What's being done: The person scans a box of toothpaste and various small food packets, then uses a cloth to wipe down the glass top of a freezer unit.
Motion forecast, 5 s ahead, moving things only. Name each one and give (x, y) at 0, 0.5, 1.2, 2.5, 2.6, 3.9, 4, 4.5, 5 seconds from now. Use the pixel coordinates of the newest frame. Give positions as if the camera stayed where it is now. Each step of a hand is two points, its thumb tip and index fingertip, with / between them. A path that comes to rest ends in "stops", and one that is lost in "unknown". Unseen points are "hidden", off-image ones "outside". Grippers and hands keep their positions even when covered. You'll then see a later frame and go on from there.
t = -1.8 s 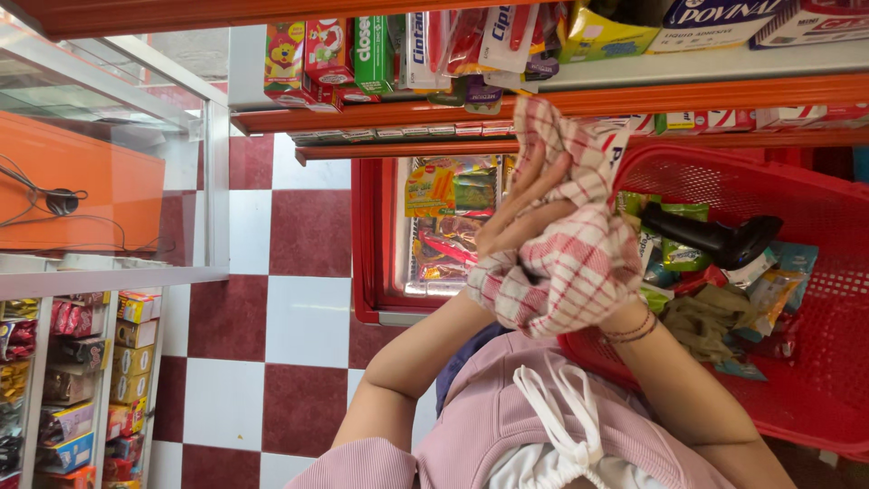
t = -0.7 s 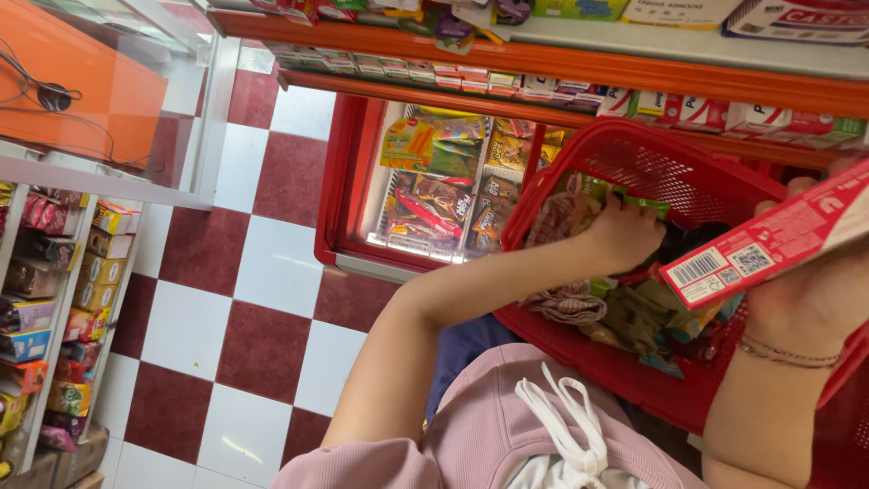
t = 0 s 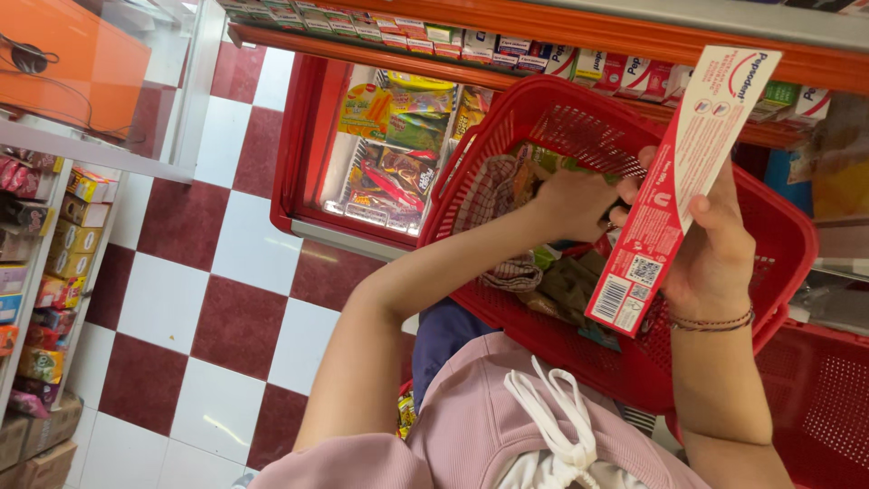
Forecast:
black barcode scanner: (618, 211) (520, 287) (552, 337) (482, 176) (474, 180) (244, 156) (239, 151) (231, 119) (513, 234)
red plastic shopping basket: (611, 244) (611, 244) (611, 244) (638, 261) (628, 260) (383, 194) (374, 187) (363, 184) (372, 179)
red and white Pepsodent toothpaste box: (682, 190) (665, 192) (658, 199) (815, 270) (818, 315) (552, 180) (535, 171) (529, 170) (615, 200)
left hand: (604, 226)/(612, 201) (477, 318)/(503, 265) (492, 349)/(530, 300) (468, 223)/(475, 194) (457, 229)/(455, 215) (244, 199)/(243, 188) (242, 193)/(241, 181) (245, 166)/(237, 135) (533, 264)/(519, 233)
right hand: (706, 195)/(679, 142) (689, 198)/(676, 134) (682, 204)/(672, 126) (785, 288)/(831, 265) (809, 314)/(851, 296) (538, 203)/(551, 175) (520, 194)/(535, 165) (518, 187)/(532, 161) (610, 211)/(609, 192)

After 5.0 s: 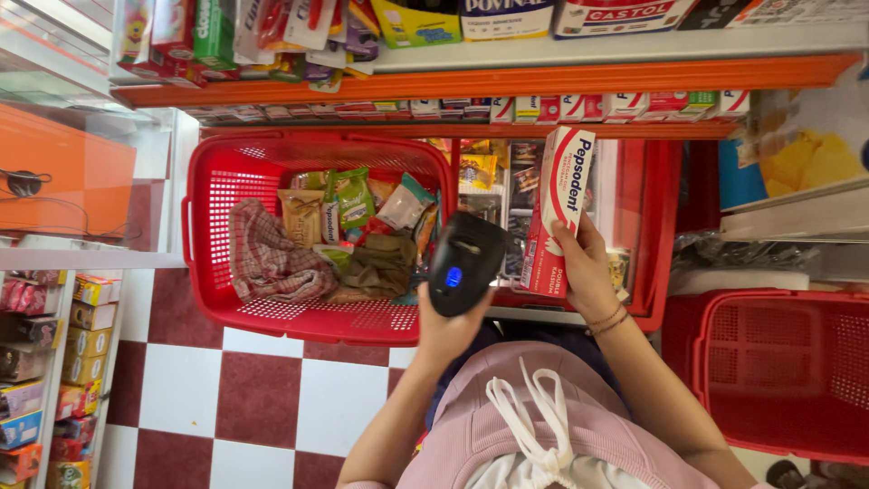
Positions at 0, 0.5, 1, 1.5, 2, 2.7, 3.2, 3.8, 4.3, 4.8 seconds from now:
black barcode scanner: (464, 264) (553, 235) (536, 206) (533, 173) (534, 160) (496, 273) (300, 246) (354, 199) (335, 226) (346, 224)
red and white Pepsodent toothpaste box: (559, 211) (592, 155) (579, 146) (575, 125) (566, 115) (577, 115) hidden hidden hidden hidden
left hand: (493, 287)/(474, 260) (573, 269)/(561, 237) (567, 232)/(552, 206) (565, 197)/(552, 168) (563, 186)/(552, 159) (525, 299)/(511, 280) (330, 268)/(318, 253) (371, 228)/(368, 214) (351, 241)/(337, 242) (369, 241)/(341, 218)
right hand: (557, 222)/(554, 204) (587, 178)/(583, 158) (587, 198)/(591, 145) (570, 157)/(587, 133) (570, 138)/(579, 133) (578, 127)/(579, 141) (377, 196)/(373, 192) (378, 248)/(384, 216) (386, 244)/(388, 219) (389, 240)/(394, 214)

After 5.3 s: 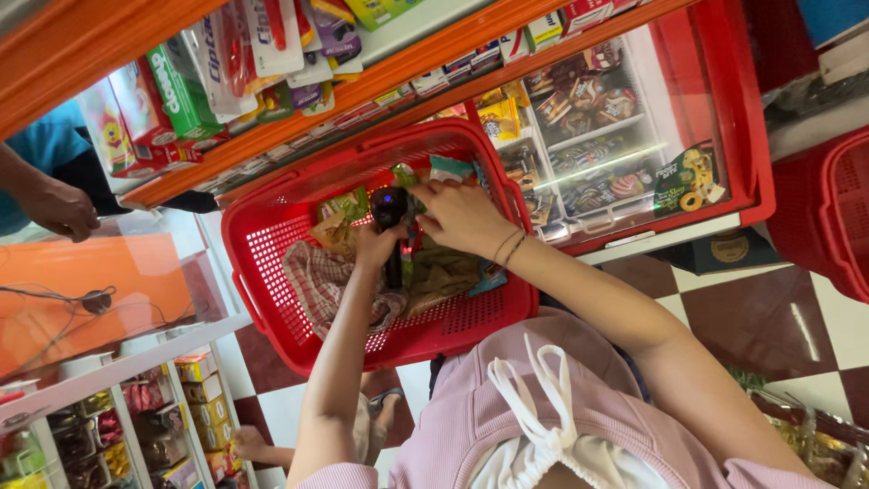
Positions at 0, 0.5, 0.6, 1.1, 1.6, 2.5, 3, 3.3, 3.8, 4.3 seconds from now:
black barcode scanner: (390, 213) (395, 217) (400, 215) (367, 220) (338, 210) (448, 165) (598, 234) (650, 258) (628, 230) (531, 145)
red and white Pepsodent toothpaste box: hidden (418, 238) (418, 238) (399, 245) (444, 199) (599, 160) (645, 128) (645, 118) (675, 110) (647, 97)
left hand: (401, 231)/(401, 221) (402, 236)/(403, 229) (403, 237)/(402, 222) (383, 263)/(376, 217) (368, 264)/(360, 192) (466, 219)/(490, 163) (590, 286)/(599, 218) (634, 316)/(632, 271) (625, 289)/(623, 244) (560, 182)/(551, 154)
right hand: (424, 222)/(415, 191) (424, 216)/(417, 186) (421, 216)/(414, 184) (415, 207)/(408, 185) (493, 245)/(467, 212) (633, 225)/(675, 137) (660, 187)/(720, 155) (658, 185)/(722, 146) (714, 168)/(735, 140) (705, 136)/(666, 124)

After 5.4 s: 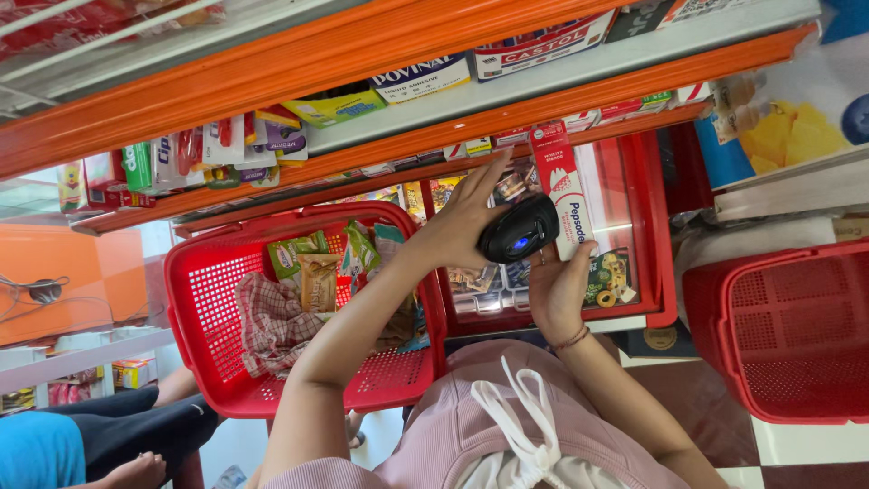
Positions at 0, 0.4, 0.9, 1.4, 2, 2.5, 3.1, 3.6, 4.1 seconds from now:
black barcode scanner: (517, 230) (512, 220) (511, 210) (516, 215) (512, 213) (497, 229) (501, 272) (505, 285) (475, 356)
red and white Pepsodent toothpaste box: (562, 190) (564, 193) (569, 194) (571, 196) (566, 190) (557, 173) (548, 151) (548, 141) (546, 134)
left hand: (491, 260)/(514, 212) (474, 253)/(516, 214) (484, 239)/(507, 196) (493, 225)/(502, 201) (483, 222)/(492, 197) (468, 241)/(476, 216) (474, 276)/(493, 249) (489, 274)/(500, 258) (474, 343)/(477, 321)
right hand: (594, 241)/(572, 212) (600, 249)/(577, 223) (602, 250)/(583, 220) (607, 251)/(585, 222) (596, 238)/(582, 213) (580, 207)/(561, 191) (556, 175)/(554, 181) (553, 153)/(555, 153) (550, 139)/(555, 145)

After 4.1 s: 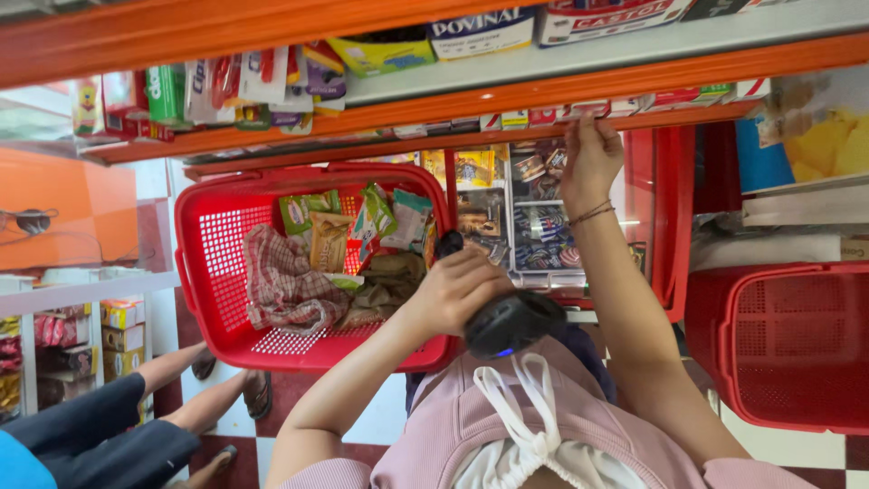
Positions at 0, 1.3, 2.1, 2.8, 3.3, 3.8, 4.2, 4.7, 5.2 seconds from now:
red and white checkered cloth: (288, 285) (288, 285) (310, 319) (392, 221) (398, 213) (397, 208) (404, 206) (398, 208) (377, 220)
black barcode scanner: (511, 321) (319, 252) (252, 309) stops
red plastic shopping basket: (316, 266) (345, 257) (352, 254) (323, 262) stops
pale yellow snack packet: hidden hidden hidden hidden (325, 266) (343, 255) (349, 242) stops
left hand: (500, 312)/(508, 289) (378, 260)/(355, 232) (310, 315)/(310, 295) (338, 252)/(315, 218) (328, 240)/(317, 212) (344, 224)/(351, 197) (326, 213)/(309, 195) (330, 212)/(334, 199) (250, 273)/(238, 237)
right hand: (592, 115)/(595, 123) (460, 247)/(466, 233) (455, 248)/(473, 222) (409, 247)/(393, 226) (413, 245)/(396, 227) (410, 243)/(392, 223) (415, 242)/(397, 225) (409, 245)/(388, 222) (365, 254)/(364, 227)

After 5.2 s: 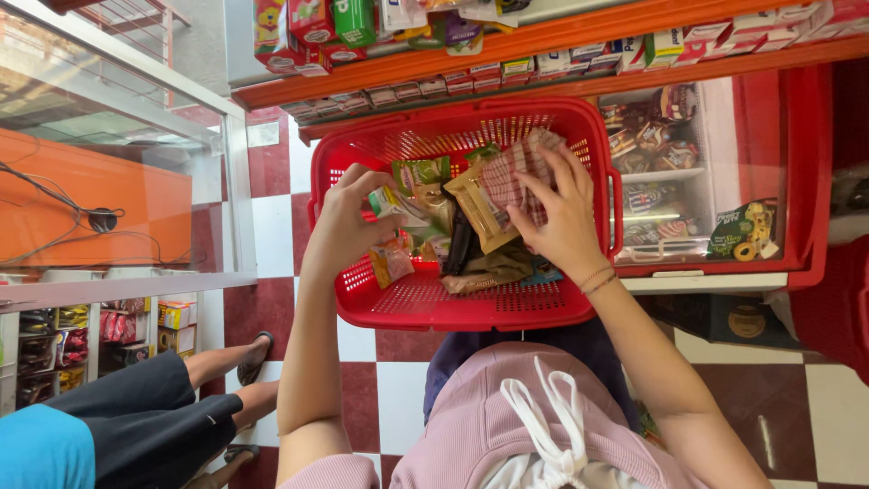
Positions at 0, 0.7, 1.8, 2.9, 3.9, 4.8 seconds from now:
red and white checkered cloth: (521, 177) (535, 191) stops
black barcode scanner: (459, 244) hidden (699, 138) (779, 251) (682, 139) (678, 136)
green and white Pepsodent toothpaste box: (394, 206) (632, 186) (739, 207) (775, 143) (768, 84) (747, 53)
left hand: (398, 226)/(390, 189) (475, 245)/(445, 213) (688, 213)/(700, 193) (748, 299)/(743, 247) (708, 178)/(710, 142) (692, 176)/(658, 134)
right hand: (515, 207)/(519, 177) (676, 216)/(677, 185) (802, 210)/(749, 201) (841, 204)/(788, 170) (752, 131)/(781, 90) (745, 63)/(759, 55)

